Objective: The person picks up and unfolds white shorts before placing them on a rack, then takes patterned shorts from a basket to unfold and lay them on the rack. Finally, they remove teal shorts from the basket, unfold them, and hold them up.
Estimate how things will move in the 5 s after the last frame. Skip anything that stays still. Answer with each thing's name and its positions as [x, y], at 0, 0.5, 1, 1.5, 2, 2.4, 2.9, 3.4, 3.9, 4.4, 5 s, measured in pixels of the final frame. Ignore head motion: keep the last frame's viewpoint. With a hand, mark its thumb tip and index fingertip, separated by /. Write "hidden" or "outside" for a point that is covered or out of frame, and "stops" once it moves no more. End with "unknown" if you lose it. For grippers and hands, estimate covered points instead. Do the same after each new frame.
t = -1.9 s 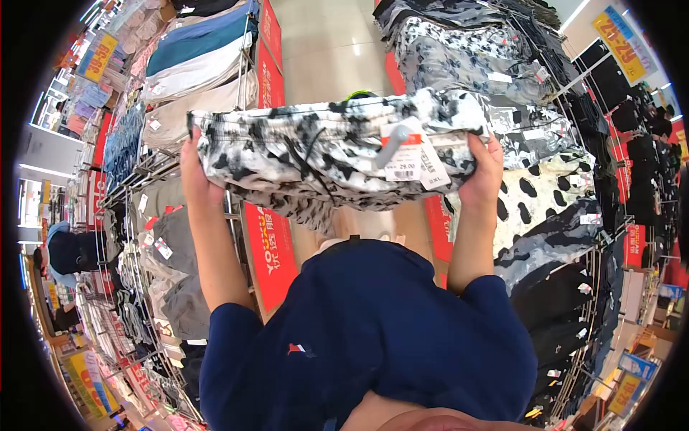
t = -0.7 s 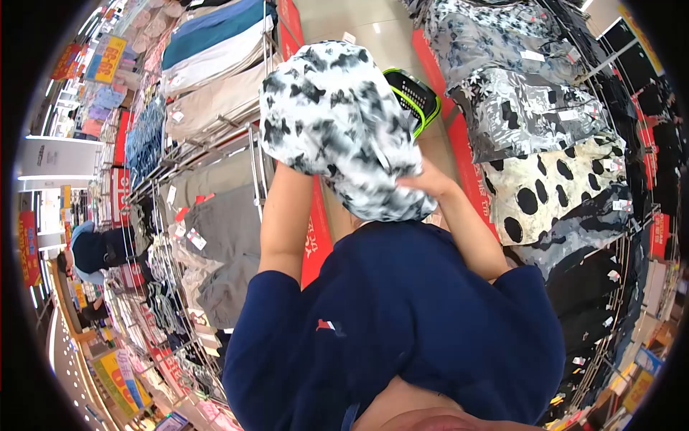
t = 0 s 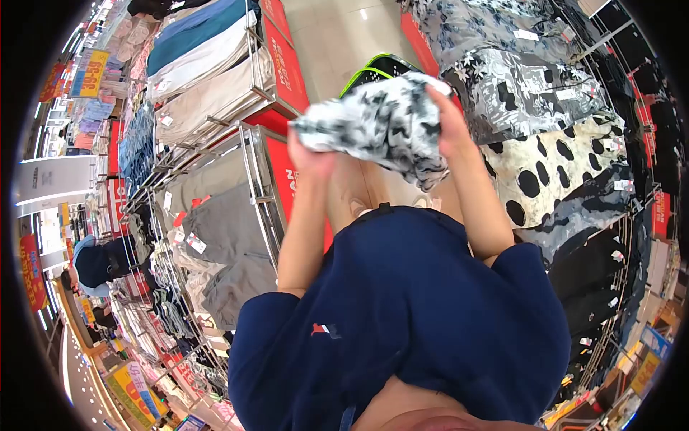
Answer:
black and white butterfly-print shorts: [379, 124] [386, 131] [386, 123] [353, 98] [362, 96] [371, 127] [335, 148] [392, 140] [358, 104] [354, 90] [299, 165]
left hand: [292, 121]/[313, 103] [332, 133]/[345, 120] [263, 116]/[269, 107] [192, 91]/[200, 86] [250, 97]/[252, 99] [330, 128]/[351, 121] [318, 136]/[337, 129] [337, 99]/[330, 68] [293, 35]/[304, 30] [221, 43]/[230, 45] [264, 109]/[280, 102]
right hand: [426, 89]/[406, 88] [395, 96]/[375, 89] [468, 80]/[458, 76] [499, 65]/[499, 54] [448, 34]/[441, 19] [290, 190]/[290, 182] [394, 128]/[399, 107] [355, 78]/[352, 62] [414, 132]/[421, 118] [452, 60]/[454, 52] [265, 279]/[263, 269]

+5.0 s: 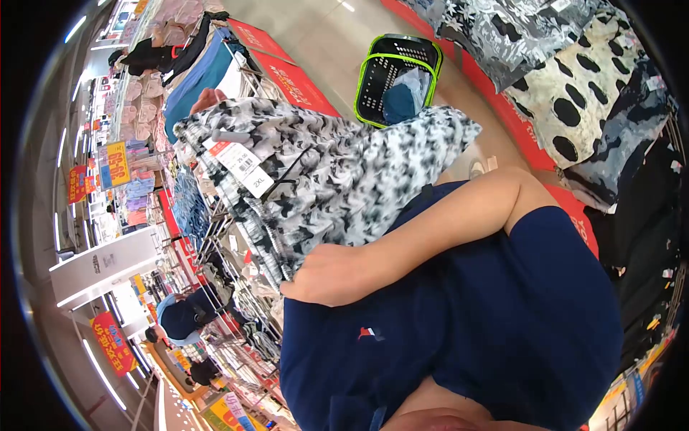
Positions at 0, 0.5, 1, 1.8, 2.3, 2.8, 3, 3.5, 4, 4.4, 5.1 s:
black and white butterfly-print shorts: [318, 178] [315, 154] [388, 194] [385, 205] [372, 202] [373, 198] [374, 200] [372, 213] [362, 214] [344, 213] [344, 212]
left hand: [271, 138]/[283, 126] [195, 156]/[201, 149] [330, 251]/[346, 238] [327, 280]/[330, 268] [320, 278]/[314, 258] [314, 280]/[302, 269] [321, 281]/[309, 268] [313, 298]/[303, 278] [309, 300]/[299, 282] [293, 289]/[289, 272] [292, 277]/[292, 264]
right hand: [314, 292]/[308, 284] [374, 172]/[394, 148] [482, 184]/[484, 158] [496, 212]/[514, 193] [491, 212]/[498, 196] [490, 207]/[486, 193] [493, 200]/[474, 193] [493, 223]/[476, 221] [477, 218]/[484, 196] [464, 203]/[457, 187] [477, 190]/[472, 185]

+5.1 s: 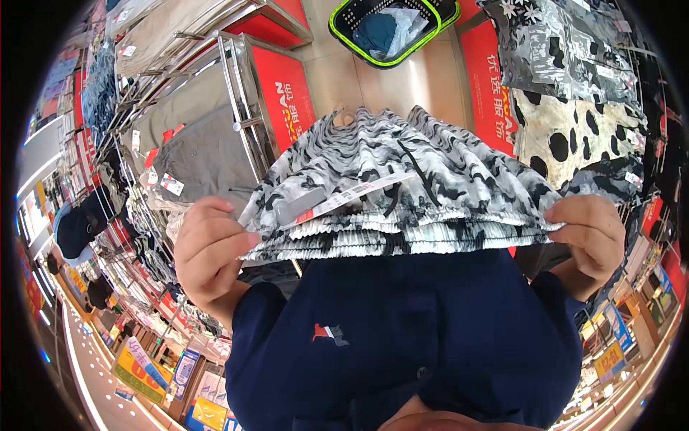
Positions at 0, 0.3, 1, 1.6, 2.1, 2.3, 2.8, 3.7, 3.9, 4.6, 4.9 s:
black and white butterfly-print shorts: [393, 185] [394, 195] [410, 88] [438, 50] [386, 13] [376, 33] [327, 71] [225, 26] [270, 20] [428, 30] [493, 87]
left hand: [248, 257]/[252, 239] [247, 261]/[240, 254] [256, 53]/[251, 34] [429, 13]/outside outside outside unknown
right hand: [563, 244]/[559, 234] [564, 257]/[565, 248] [551, 91]/[558, 68] [452, 21]/outside [465, 16]/outside [539, 24]/[557, 0] unknown

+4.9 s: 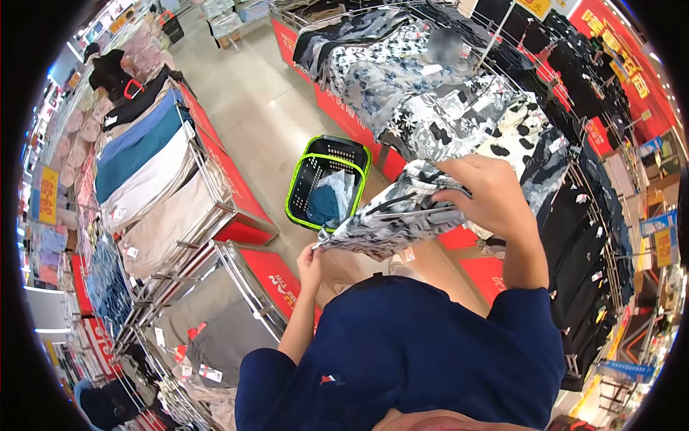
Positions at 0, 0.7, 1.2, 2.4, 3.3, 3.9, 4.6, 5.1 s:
black and white butterfly-print shorts: [398, 210] [387, 213] [353, 152] [373, 225] [376, 298] [366, 248] [309, 87] [328, 32]
left hand: [319, 247]/[322, 244] [302, 239]/[305, 235] [285, 191]/[288, 188] [319, 172]/[321, 174] [328, 233]/[333, 234] [318, 196]/[324, 197] [290, 93]/[296, 92] [287, 54]/[291, 54]
right hand: [440, 198]/[444, 170] [450, 185]/[452, 157] [412, 107]/[417, 87] [374, 216]/[405, 211] [396, 349]/[418, 346] [374, 278]/[402, 273] [316, 43]/[333, 29] outside

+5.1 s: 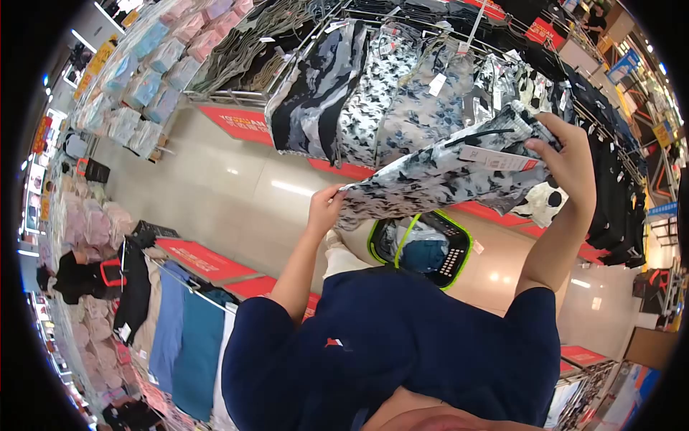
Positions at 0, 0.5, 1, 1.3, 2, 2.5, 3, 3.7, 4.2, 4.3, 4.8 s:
black and white butterfly-print shorts: [452, 172] [414, 131] [411, 81] [392, 66] [387, 85] [391, 94] [392, 99] stops
left hand: [343, 192]/[346, 188] [323, 151]/[328, 146] [330, 105]/[326, 109] [344, 77]/[338, 84] [351, 67]/[344, 73] [354, 78]/[349, 81] [374, 97]/[376, 86] [365, 93]/[364, 80] [366, 92]/[366, 81] [366, 91]/[368, 80] [358, 124]/[366, 109]
right hand: [529, 145]/[533, 123] [450, 71]/[456, 60] outside outside [399, 20]/[399, 17] [397, 36]/[399, 30] [399, 46]/[398, 41] [398, 78]/[400, 64] [392, 77]/[391, 63] [389, 83]/[388, 70] [379, 112]/[381, 99]

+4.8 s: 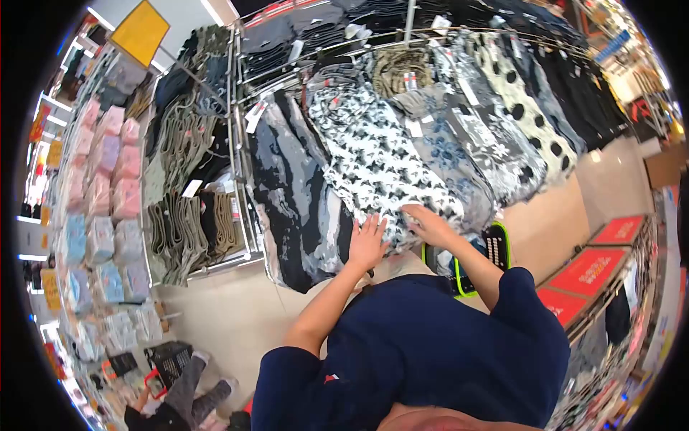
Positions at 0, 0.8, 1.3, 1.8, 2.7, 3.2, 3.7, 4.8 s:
teal shorts: [471, 260] [471, 260] [471, 260] [471, 260] [467, 256] [496, 267] [537, 287] [495, 374]
left hand: [387, 242]/[384, 219] [383, 269]/[390, 247] [461, 269]/[467, 254] [506, 208]/[522, 194] [497, 199]/[508, 183] [508, 203]/[519, 191] [512, 263]/[518, 248] [463, 376]/[466, 381]
right hand: [411, 226]/[403, 209] [451, 352]/[455, 342] [463, 342]/[462, 338] [474, 328]/[475, 323] [462, 257]/[463, 254] [488, 279]/[488, 282] [541, 303]/[540, 298] [494, 401]/[503, 387]

